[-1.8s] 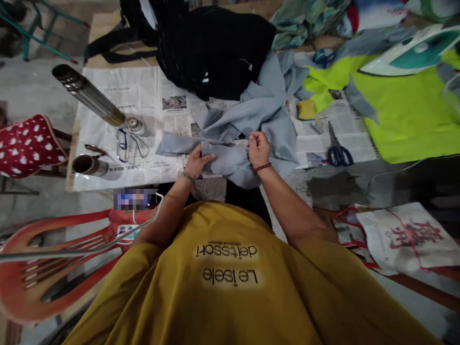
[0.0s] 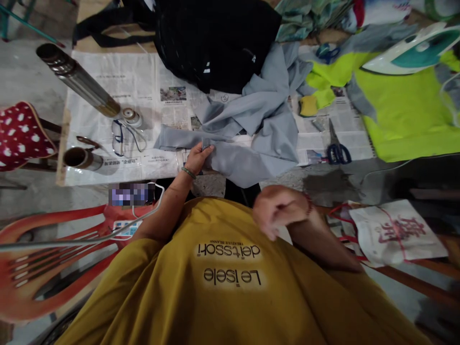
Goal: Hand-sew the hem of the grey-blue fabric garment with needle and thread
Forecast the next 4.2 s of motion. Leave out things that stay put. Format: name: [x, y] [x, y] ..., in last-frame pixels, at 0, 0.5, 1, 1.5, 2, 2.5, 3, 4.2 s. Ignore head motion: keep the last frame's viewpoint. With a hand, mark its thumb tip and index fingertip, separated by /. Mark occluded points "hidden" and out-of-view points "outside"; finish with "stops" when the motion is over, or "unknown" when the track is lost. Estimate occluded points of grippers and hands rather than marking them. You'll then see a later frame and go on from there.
left hand: [217, 146]/[211, 149] [215, 146]/[209, 151] [218, 150]/[212, 150] [209, 153]/[205, 144] [205, 157]/[206, 153] [202, 161]/[204, 155] [206, 168]/[204, 168] [215, 149]/[214, 148]

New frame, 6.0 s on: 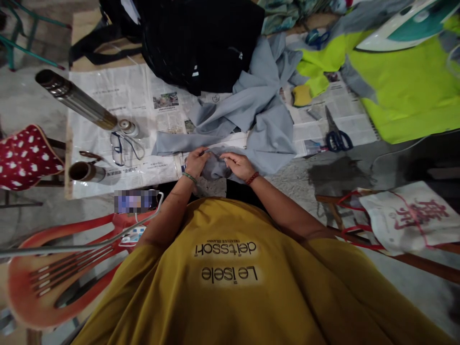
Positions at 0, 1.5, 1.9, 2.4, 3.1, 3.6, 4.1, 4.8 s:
sewing needle with thread: [219, 156] [216, 154] [216, 159] [220, 154] [214, 148] [218, 143] [217, 133] [277, 59]
right hand: [223, 158]/[217, 158] [218, 156]/[215, 157] [217, 161]/[215, 165] [222, 153]/[222, 160] [213, 148]/[215, 148] [215, 134]/[219, 136] [222, 134]/[217, 133] [278, 61]/[276, 56]

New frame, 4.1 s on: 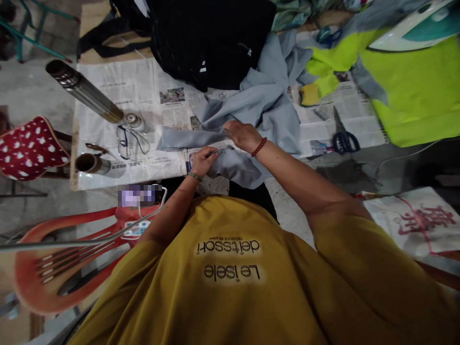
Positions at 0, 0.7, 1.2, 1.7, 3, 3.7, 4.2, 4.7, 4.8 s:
sewing needle with thread: [223, 130] [288, 55] [275, 77] [220, 144] [219, 148] [217, 144] [219, 146] [221, 129] [235, 120]
right hand: [227, 131]/[222, 130] [289, 58]/[287, 52] [275, 75]/[269, 73] [224, 142]/[219, 144] [225, 148]/[219, 153] [217, 142]/[219, 145] [218, 146]/[221, 149] [226, 133]/[223, 135] [234, 126]/[233, 130]

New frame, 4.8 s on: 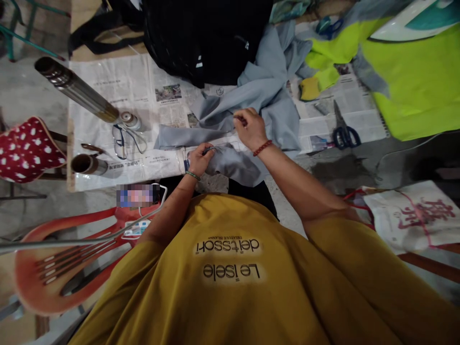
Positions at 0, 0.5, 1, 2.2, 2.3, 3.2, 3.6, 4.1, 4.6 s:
grey-blue fabric garment: [251, 104] [251, 109] [253, 109] [252, 110] [252, 109] [246, 117] [252, 111] [251, 106] [253, 110]
sewing needle with thread: [234, 116] [223, 147] [217, 148] [220, 141] [221, 141] [238, 107] [278, 65] [236, 114] [220, 157]
right hand: [232, 122]/[231, 126] [224, 153]/[220, 148] [217, 149]/[215, 152] [220, 140]/[218, 144] [220, 138]/[219, 142] [239, 113]/[236, 110] [284, 61]/[285, 59] [239, 116]/[235, 117] [220, 158]/[217, 162]

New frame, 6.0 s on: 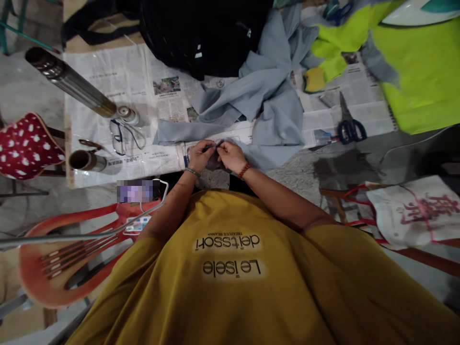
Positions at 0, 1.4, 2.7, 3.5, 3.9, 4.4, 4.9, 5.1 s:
sewing needle with thread: [217, 147] [220, 136] hidden [227, 132] [229, 131] [230, 129] [231, 127] [234, 125]
right hand: [217, 149]/[217, 154] [218, 131]/[220, 131] unknown

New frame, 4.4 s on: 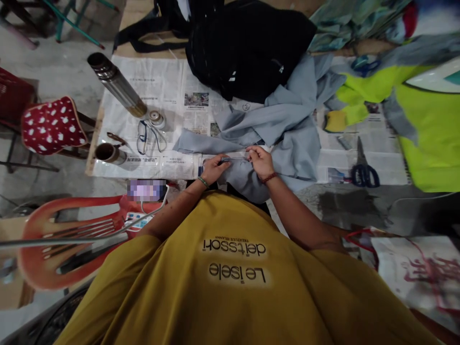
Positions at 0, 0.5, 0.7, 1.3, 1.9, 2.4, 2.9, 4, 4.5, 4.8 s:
sewing needle with thread: [247, 149] [249, 149] [252, 148] [243, 154] [235, 159] [235, 159] [233, 157] [233, 158] [255, 134] [229, 178]
right hand: [248, 149]/[245, 151] [248, 148]/[244, 150] [251, 146]/[246, 148] [245, 187]/[239, 184] [242, 162]/[233, 160] [242, 162]/[233, 159] [239, 160]/[229, 159] [230, 156]/[235, 162] [252, 141]/[247, 143] [230, 177]/[230, 181]

